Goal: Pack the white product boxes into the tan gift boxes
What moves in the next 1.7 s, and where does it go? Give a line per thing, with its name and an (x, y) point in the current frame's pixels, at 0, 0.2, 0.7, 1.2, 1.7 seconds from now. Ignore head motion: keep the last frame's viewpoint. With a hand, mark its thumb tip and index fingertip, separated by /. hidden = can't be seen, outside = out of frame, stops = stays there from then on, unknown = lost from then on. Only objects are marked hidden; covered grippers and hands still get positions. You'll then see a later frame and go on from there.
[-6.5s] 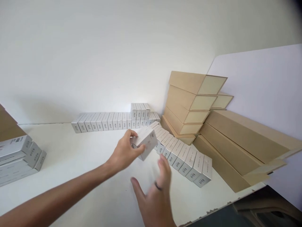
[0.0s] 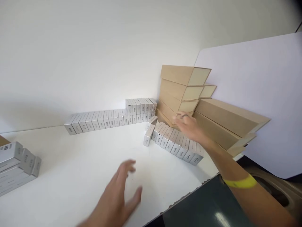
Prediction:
left hand: (138, 186)/(135, 165) (152, 141)/(143, 130) (152, 118)/(153, 118) (150, 119)/(148, 125) (148, 122)/(145, 128)
right hand: (174, 115)/(176, 115) (211, 144)/(209, 145) (206, 145)/(203, 146) unknown

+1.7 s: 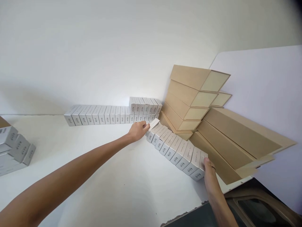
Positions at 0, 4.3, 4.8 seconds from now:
row of small white boxes: (177, 150) (101, 105) (103, 104)
left hand: (150, 124)/(145, 130) (66, 94)/(73, 108) (65, 93)/(74, 109)
right hand: (206, 156)/(203, 156) (160, 100)/(159, 103) (158, 100)/(158, 103)

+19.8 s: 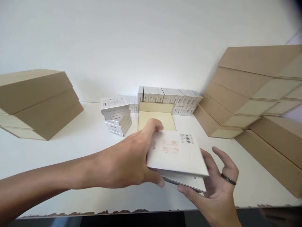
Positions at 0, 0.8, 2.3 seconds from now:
flat white product box: (176, 153) (151, 156) hidden
flat white product box: (183, 180) (191, 142) (151, 158)
flat white product boxes: (115, 106) (115, 106) (124, 106)
left hand: (160, 176)/(160, 135) (155, 173)/(145, 157) (125, 120)/(119, 96)
right hand: (183, 176)/(213, 148) (176, 151)/(177, 119) (153, 150)/(156, 123)

